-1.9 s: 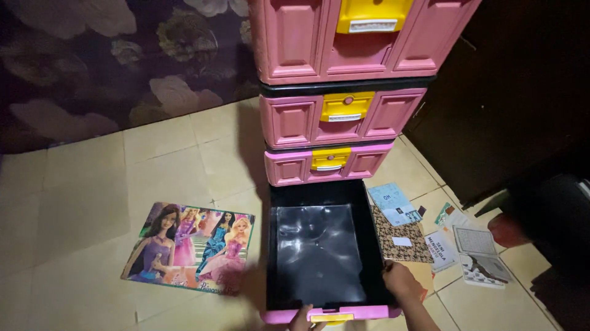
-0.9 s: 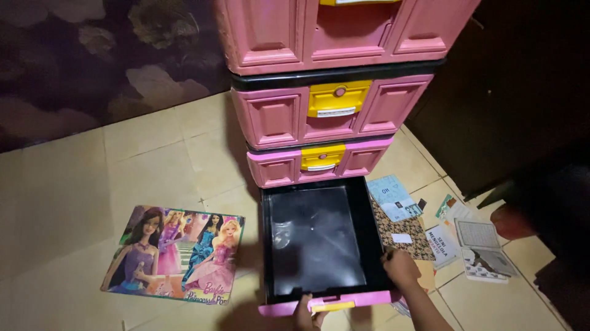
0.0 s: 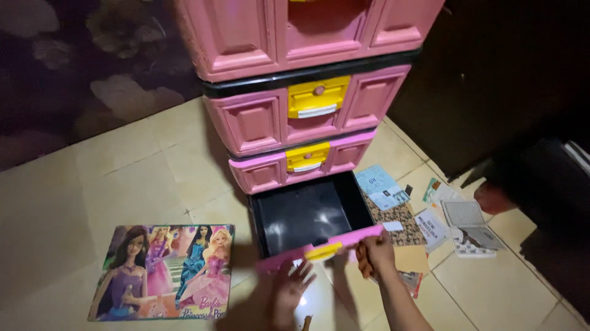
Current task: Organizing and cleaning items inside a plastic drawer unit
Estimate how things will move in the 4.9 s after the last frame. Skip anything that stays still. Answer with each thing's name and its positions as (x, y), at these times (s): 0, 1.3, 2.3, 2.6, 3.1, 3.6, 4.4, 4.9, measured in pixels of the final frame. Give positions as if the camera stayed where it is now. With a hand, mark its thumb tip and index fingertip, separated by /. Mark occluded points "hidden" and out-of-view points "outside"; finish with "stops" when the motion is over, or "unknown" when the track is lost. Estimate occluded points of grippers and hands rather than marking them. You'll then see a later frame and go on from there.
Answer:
batik patterned notebook: (395, 221) (395, 221) (393, 226) (388, 235) (388, 241) (384, 245) (438, 222) (489, 165)
tan paper envelope: (407, 257) (407, 257) (396, 263) (391, 273) (394, 283) (394, 292) (419, 284) (447, 286)
orange cloth: (364, 260) (447, 294) (429, 268) (424, 279) (426, 288) (418, 313) (432, 298) (453, 279)
left hand: (288, 267)/(292, 255) (343, 256)/(344, 257) (356, 262)/(353, 262) (364, 261)/(361, 267) (375, 267)/(372, 263) (382, 277)/(380, 264) (419, 270)/(411, 241) (450, 260)/(426, 204)
right hand: (363, 236)/(367, 240) (417, 265)/(434, 252) (399, 282)/(397, 249) (392, 294)/(392, 262) (394, 310)/(391, 273) (413, 278)/(414, 282) (434, 266)/(430, 259) (461, 237)/(454, 221)

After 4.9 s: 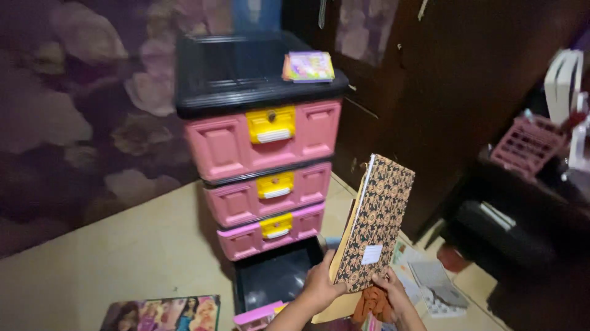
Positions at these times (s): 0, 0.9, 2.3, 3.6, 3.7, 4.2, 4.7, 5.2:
batik patterned notebook: (376, 223) (241, 75) (220, 69) (198, 4) stops
tan paper envelope: (339, 299) (243, 185) (239, 125) (231, 81) (228, 77) (151, 104) (170, 267) (241, 309)
orange cloth: (372, 305) (305, 185) (299, 143) (329, 105) (328, 108) (289, 193) (269, 320) outside
worn brown dictionary: hidden (259, 206) (209, 141) stops
left hand: (348, 285)/(335, 252) (220, 140)/(216, 121) (184, 118)/(184, 131) (137, 94)/(120, 100) (122, 90)/(102, 98) (59, 182)/(79, 140) (123, 323)/(129, 302) (213, 330)/(220, 316)
right hand: (372, 274)/(372, 263) (286, 136)/(293, 135) (290, 117)/(291, 116) (327, 52)/(319, 48) (329, 53)/(323, 46) (265, 150)/(266, 126) (252, 296)/(250, 273) (296, 319)/(298, 307)

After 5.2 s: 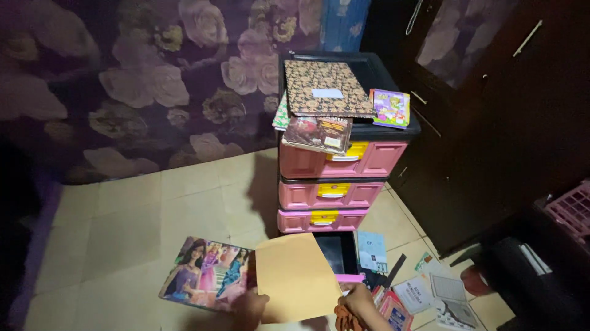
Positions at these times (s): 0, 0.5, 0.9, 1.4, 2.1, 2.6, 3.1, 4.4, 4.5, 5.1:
tan paper envelope: (295, 278) (315, 274) (315, 275) (315, 267) (309, 270) (310, 268) (309, 267) hidden hidden hidden
orange cloth: (347, 319) (351, 308) (343, 296) hidden hidden (355, 295) hidden (448, 151) (443, 138) (435, 111)
left hand: (274, 287)/(280, 278) (291, 284)/(287, 281) (297, 287)/(293, 277) (299, 284)/(293, 271) (296, 291)/(296, 282) (293, 296)/(295, 285) (289, 285)/(294, 275) (313, 129)/(315, 125) (334, 141)/(330, 126) (335, 154)/(336, 137)
right hand: (338, 299)/(340, 290) (347, 296)/(350, 294) (339, 285)/(341, 291) (345, 277)/(343, 277) (333, 282)/(336, 286) (323, 301)/(325, 292) (331, 287)/(332, 276) (388, 139)/(395, 122) (381, 137)/(386, 110) (384, 106)/(385, 102)

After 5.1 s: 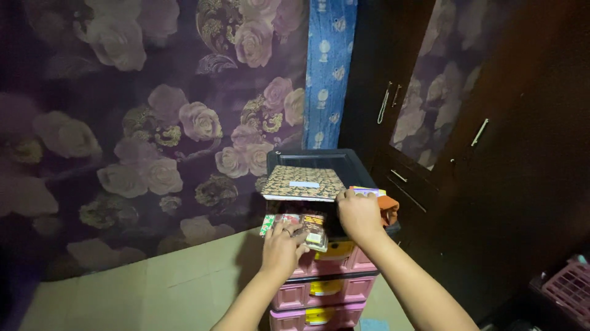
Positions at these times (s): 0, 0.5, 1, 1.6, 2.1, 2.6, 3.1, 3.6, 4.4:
batik patterned notebook: (304, 183) (304, 197) (296, 196) (294, 208) (296, 209) stops
orange cloth: (388, 209) (338, 210) (290, 211) (295, 212) (293, 201) (265, 202) (284, 195) (309, 198) (296, 199)
left hand: (307, 249)/(306, 232) (297, 216)/(291, 206) (274, 224)/(277, 220) (261, 218)/(279, 215) (277, 227)/(280, 221) (278, 232)/(277, 223) stops
right hand: (345, 204)/(346, 200) (331, 237)/(336, 221) (284, 234)/(277, 210) (296, 233)/(285, 216) (289, 218)/(281, 204) (265, 214)/(254, 203) (279, 211)/(275, 208) (290, 209)/(297, 188) (286, 212)/(279, 205)

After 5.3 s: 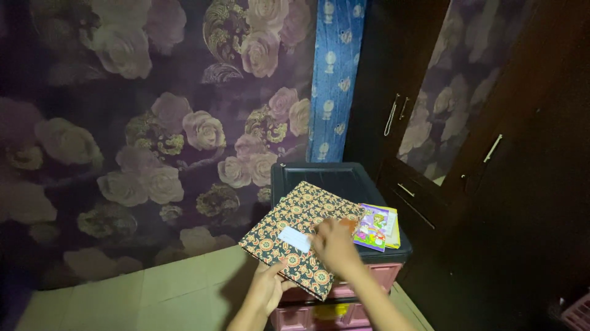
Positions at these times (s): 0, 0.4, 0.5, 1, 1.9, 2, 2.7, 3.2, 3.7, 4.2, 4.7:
batik patterned notebook: (302, 236) (300, 235) (297, 236) (291, 240) (318, 231) (316, 239) (285, 248) (288, 250) (291, 253) (293, 244) (295, 248)
orange cloth: (343, 227) (340, 237) (323, 258) (314, 213) hidden hidden (315, 233) (307, 227) (295, 210) (252, 218) (278, 256)
left hand: (285, 260)/(285, 248) (279, 257)/(278, 245) (273, 256)/(272, 244) (268, 275)/(266, 254) (242, 268)/(229, 243) (241, 263)/(261, 251) (274, 284)/(277, 266) (269, 289)/(275, 267) (270, 290)/(278, 272) (272, 290)/(274, 265) (271, 290)/(276, 264)
right hand: (314, 235)/(319, 230) (319, 243)/(320, 233) (310, 260)/(310, 246) (282, 231)/(285, 210) (365, 208)/(358, 202) (363, 213)/(354, 207) (316, 212)/(323, 192) (299, 240)/(300, 220) (289, 220)/(287, 206) (255, 218)/(245, 217) (279, 279)/(274, 259)

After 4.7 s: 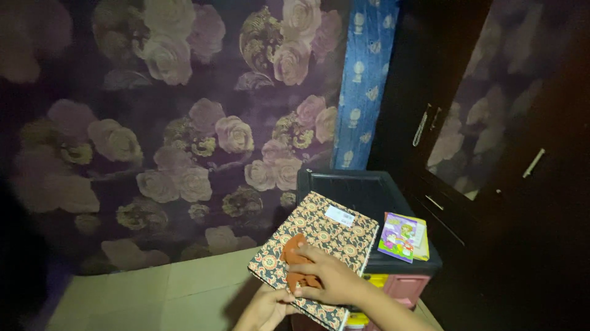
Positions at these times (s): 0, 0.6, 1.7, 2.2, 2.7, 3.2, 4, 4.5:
batik patterned notebook: (316, 255) (317, 254) (310, 254) (315, 253) (317, 245) (330, 244) outside outside
orange cloth: (300, 262) (309, 265) (315, 238) (345, 242) (333, 278) outside outside outside
left hand: (290, 296)/(296, 270) (292, 292)/(298, 274) (278, 268)/(299, 268) (268, 263)/(303, 263) (290, 266)/(307, 264) (302, 289)/(317, 279) outside outside
right hand: (300, 286)/(295, 265) (308, 282)/(305, 264) (307, 249)/(312, 237) (326, 258)/(329, 245) (329, 307)/(321, 284) (372, 312)/(369, 302) outside outside

